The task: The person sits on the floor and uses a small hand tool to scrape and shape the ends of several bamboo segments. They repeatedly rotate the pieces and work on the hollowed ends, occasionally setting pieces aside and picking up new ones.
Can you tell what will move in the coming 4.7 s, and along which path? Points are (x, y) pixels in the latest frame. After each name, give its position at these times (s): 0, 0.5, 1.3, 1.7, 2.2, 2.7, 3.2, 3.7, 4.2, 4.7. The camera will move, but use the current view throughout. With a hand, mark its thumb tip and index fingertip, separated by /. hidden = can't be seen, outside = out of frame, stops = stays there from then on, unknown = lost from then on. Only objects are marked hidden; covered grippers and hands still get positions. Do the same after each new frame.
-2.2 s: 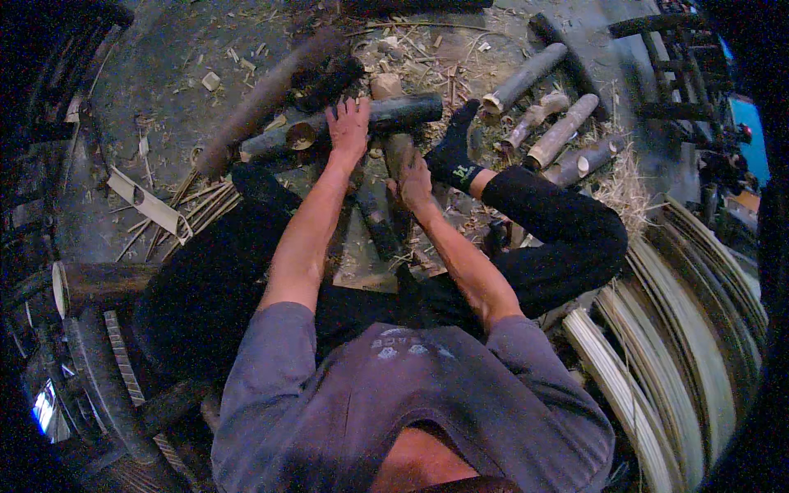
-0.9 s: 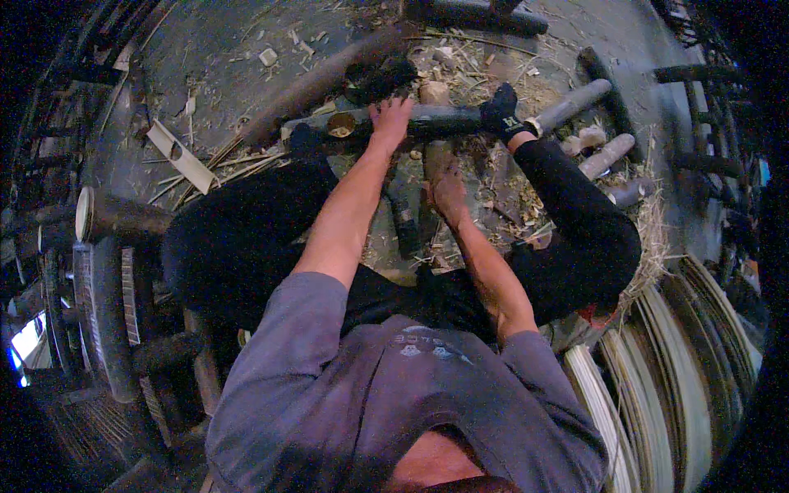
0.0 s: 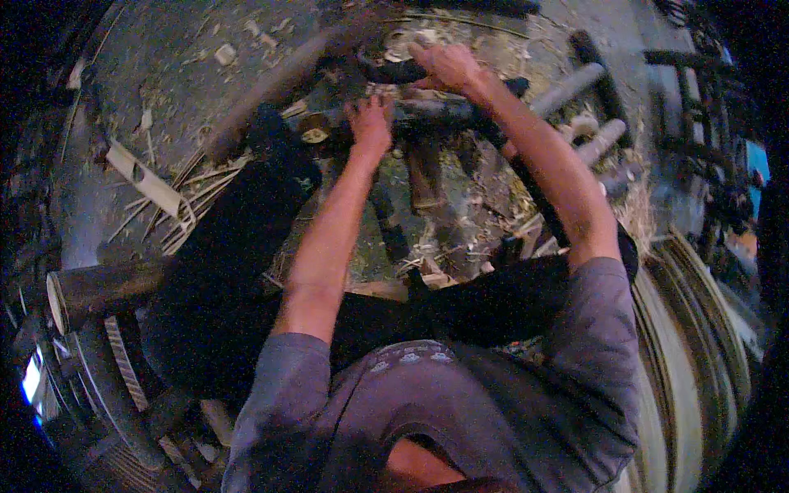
dark bamboo segment with side holes: (367, 121) (392, 118) stops
large black-handled gouge: (397, 71) (603, 129) (640, 312) (595, 295) (637, 320) (506, 18) (331, 20) (482, 14) (508, 145) (500, 128)
crooked wooden club mallet: (572, 129) (572, 129) (572, 129) (572, 129) (572, 129) (572, 129) (556, 120) (719, 237) (656, 205) (656, 207)
left hand: (385, 116)/(385, 95) (437, 102)/(432, 48) (430, 82)/(432, 53) (455, 100)/(456, 71) (602, 144)/(613, 108) (501, 48)/(493, 9) (363, 13)/(345, 12) (518, 50)/(491, 11) (520, 161)/(519, 136) (505, 149)/(509, 113)
right hand: (422, 79)/(420, 51) (609, 138)/(624, 119) (637, 306)/(648, 308) (589, 288)/(599, 289) (647, 314)/(658, 313) (574, 120)/(573, 116) (518, 138)/(539, 124) (701, 270)/(711, 245) (622, 238)/(618, 233) (618, 234)/(623, 226)

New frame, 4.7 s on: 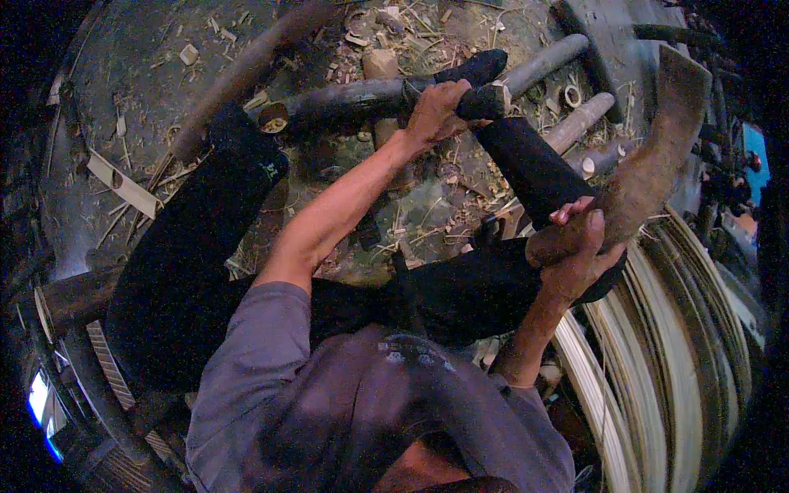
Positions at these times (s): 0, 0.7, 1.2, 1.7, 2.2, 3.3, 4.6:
large black-handled gouge: (462, 101) (458, 88) (460, 89) (460, 92) (401, 48) (307, 103) (320, 102)
crooked wooden club mallet: (641, 179) (673, 239) (677, 223) (531, 157) (596, 105) (333, 188) (79, 401)
left hand: (472, 123)/(474, 85) (470, 108)/(464, 78) (471, 107)/(465, 78) (468, 113)/(460, 77) (436, 55)/(415, 44) (331, 98)/(315, 85) (349, 102)/(329, 90)
right hand: (594, 210)/(602, 201) (641, 226)/(634, 209) (588, 163)/(598, 161) (511, 130)/(527, 143) (538, 140)/(582, 127) (394, 112)/(455, 10) (236, 141)/(171, 93)

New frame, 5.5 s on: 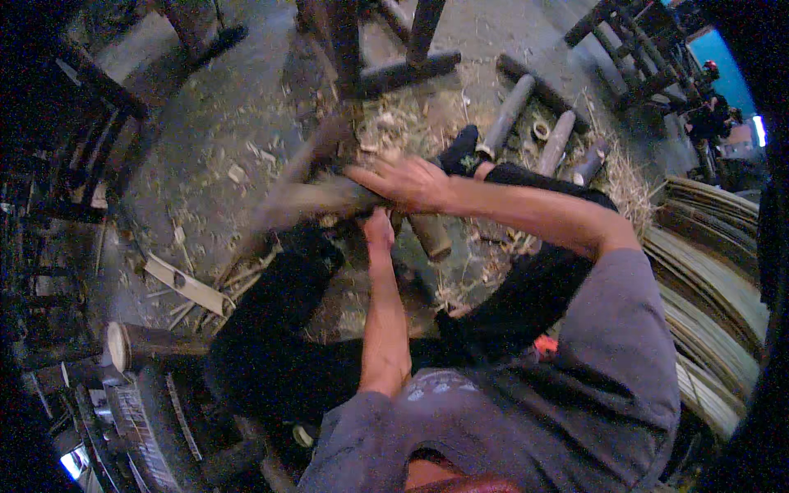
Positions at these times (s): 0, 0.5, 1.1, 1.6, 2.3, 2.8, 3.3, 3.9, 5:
large black-handled gouge: (364, 216) (375, 190) (464, 175) (456, 166) (410, 138) (336, 189) (346, 186) (354, 184) (367, 197)
crooked wooden club mallet: (323, 197) (493, 129) (562, 172) (583, 163) (505, 177) (457, 146) (460, 156) (314, 139) (346, 172)
left hand: (369, 205)/(364, 188) (391, 185)/(372, 181) (472, 183)/(467, 164) (466, 178)/(455, 159) (425, 147)/(404, 131) (351, 208)/(338, 185) (365, 183)/(354, 183) (372, 181)/(354, 170) (389, 186)/(369, 179)
right hand: (368, 208)/(342, 166) (506, 177)/(522, 141) (547, 204)/(569, 189) (541, 185)/(557, 181) (483, 199)/(508, 185) (457, 188)/(479, 153) (458, 192)/(481, 156) (365, 174)/(347, 123) (398, 187)/(378, 146)

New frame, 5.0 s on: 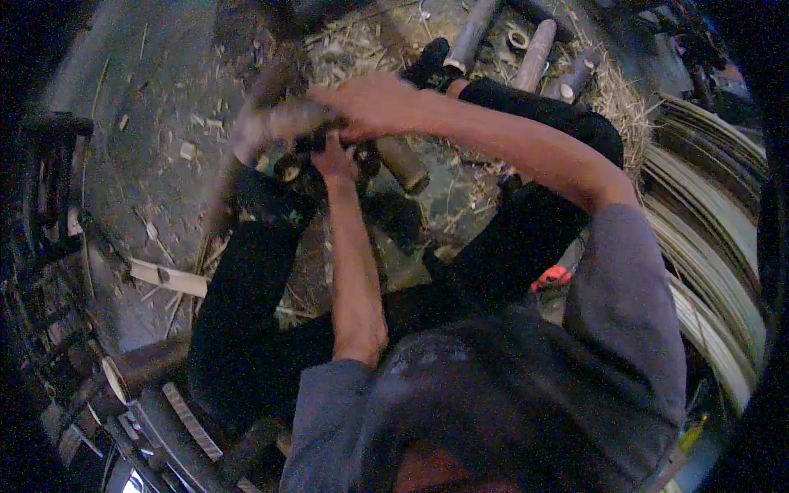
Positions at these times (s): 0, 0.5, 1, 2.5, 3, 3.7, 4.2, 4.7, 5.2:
large black-handled gouge: (325, 138) (433, 92) (425, 82) (291, 125) (317, 139) (351, 112) (432, 112) (424, 103) (412, 90)
crooked wooden club mallet: (286, 121) (554, 70) (533, 58) (349, 63) (273, 121) (339, 64) (539, 91) (527, 75) (502, 73)
left hand: (348, 121)/(325, 117) (463, 94)/(428, 77) (443, 93)/(416, 73) (313, 116)/(301, 112) (342, 129)/(322, 121) (384, 102)/(372, 98) (435, 126)/(428, 100) (429, 122)/(419, 89) (426, 105)/(413, 80)
right hand: (351, 125)/(317, 83) (537, 112)/(567, 94) (527, 99)/(549, 81) (376, 107)/(388, 59) (325, 126)/(293, 86) (401, 105)/(393, 53) (522, 133)/(551, 115) (512, 122)/(538, 104) (478, 116)/(504, 99)

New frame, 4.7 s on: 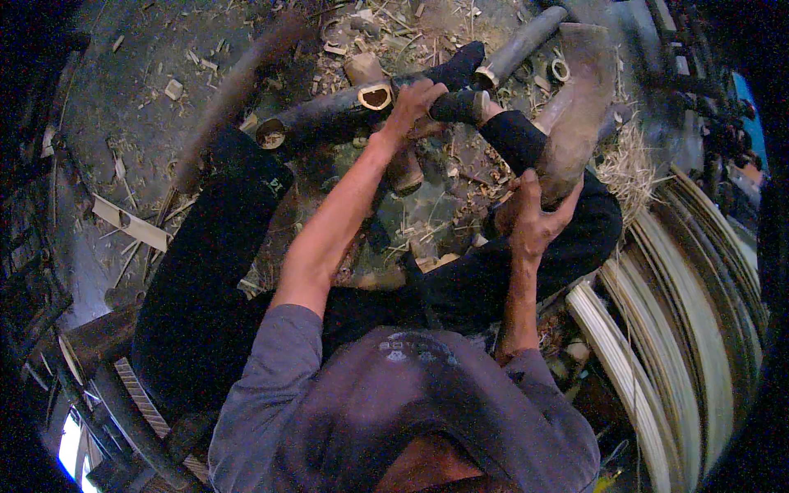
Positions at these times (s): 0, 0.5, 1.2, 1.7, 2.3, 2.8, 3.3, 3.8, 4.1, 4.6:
large black-handled gouge: (444, 106) (434, 88) (432, 91) (354, 27) (300, 109) (315, 101) (315, 105) (450, 102) (436, 85) (382, 53)
crooked wooden club mallet: (571, 133) (541, 112) (508, 108) (491, 110) (335, 26) (229, 85) (262, 98) (562, 88) (534, 120) (481, 106)
left hand: (441, 127)/(443, 90) (446, 111)/(442, 79) (441, 108)/(433, 78) (397, 38)/(380, 35) (334, 95)/(302, 79) (326, 90)/(315, 78) (333, 87)/(317, 84) (469, 115)/(459, 85) (444, 102)/(438, 72) (407, 57)/(393, 35)
right hand: (536, 174)/(568, 165) (501, 148)/(532, 137) (488, 140)/(516, 131) (468, 156)/(503, 129) (339, 85)/outside (282, 102)/(249, 49) (312, 113)/(289, 56) (533, 125)/(567, 112) (492, 137)/(529, 133) (452, 144)/(489, 126)

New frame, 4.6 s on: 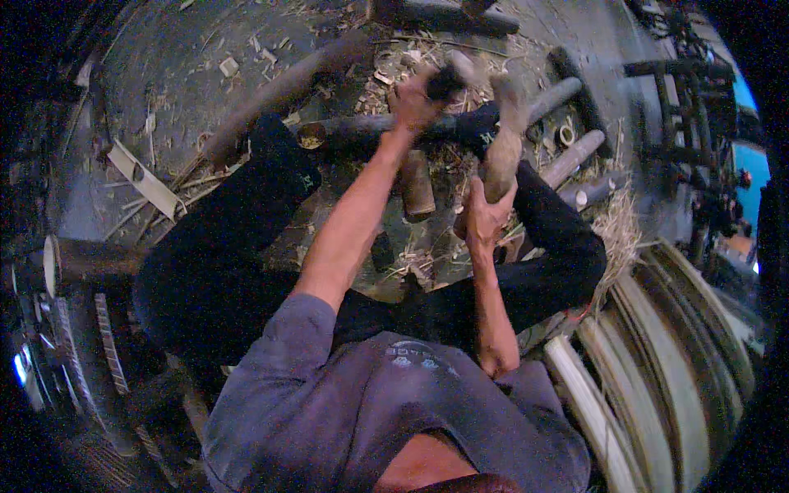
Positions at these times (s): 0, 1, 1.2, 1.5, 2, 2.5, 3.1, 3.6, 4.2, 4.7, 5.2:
dark bamboo segment with side holes: (376, 131) (376, 131) (376, 131) (376, 131) (376, 131) (376, 131) (376, 131) (382, 129) (399, 134) stops
large black-handled gouge: (435, 89) (376, 122) (401, 118) (475, 141) (417, 65) (357, 88) stops
crooked wooden club mallet: (503, 150) (354, 132) (432, 126) (569, 184) (649, 170) (563, 196) (484, 219) stops
slim black-handled chisel: (382, 249) (382, 249) (382, 249) (382, 249) (382, 249) (382, 249) (382, 249) (370, 220) (635, 335) (576, 302) (610, 323)
left hand: (449, 99)/(442, 78) (391, 137)/(390, 130) (440, 129)/(426, 115) (481, 159)/(473, 127) (428, 85)/(417, 57) (383, 99)/(367, 80) (383, 143)/(382, 116) (380, 142)/(380, 113) (369, 133)/(372, 103) (363, 109)/(355, 111) (358, 114)/(354, 109)
right hand: (472, 179)/(505, 171) (367, 191)/(393, 141) (433, 191)/(470, 162) (524, 198)/(539, 199) (619, 204)/(643, 205) (524, 212)/(542, 203) (639, 247)/(639, 242) (364, 239)/(383, 208) (618, 304)/(622, 299) (564, 308)/(575, 300) (598, 321)/(608, 317)

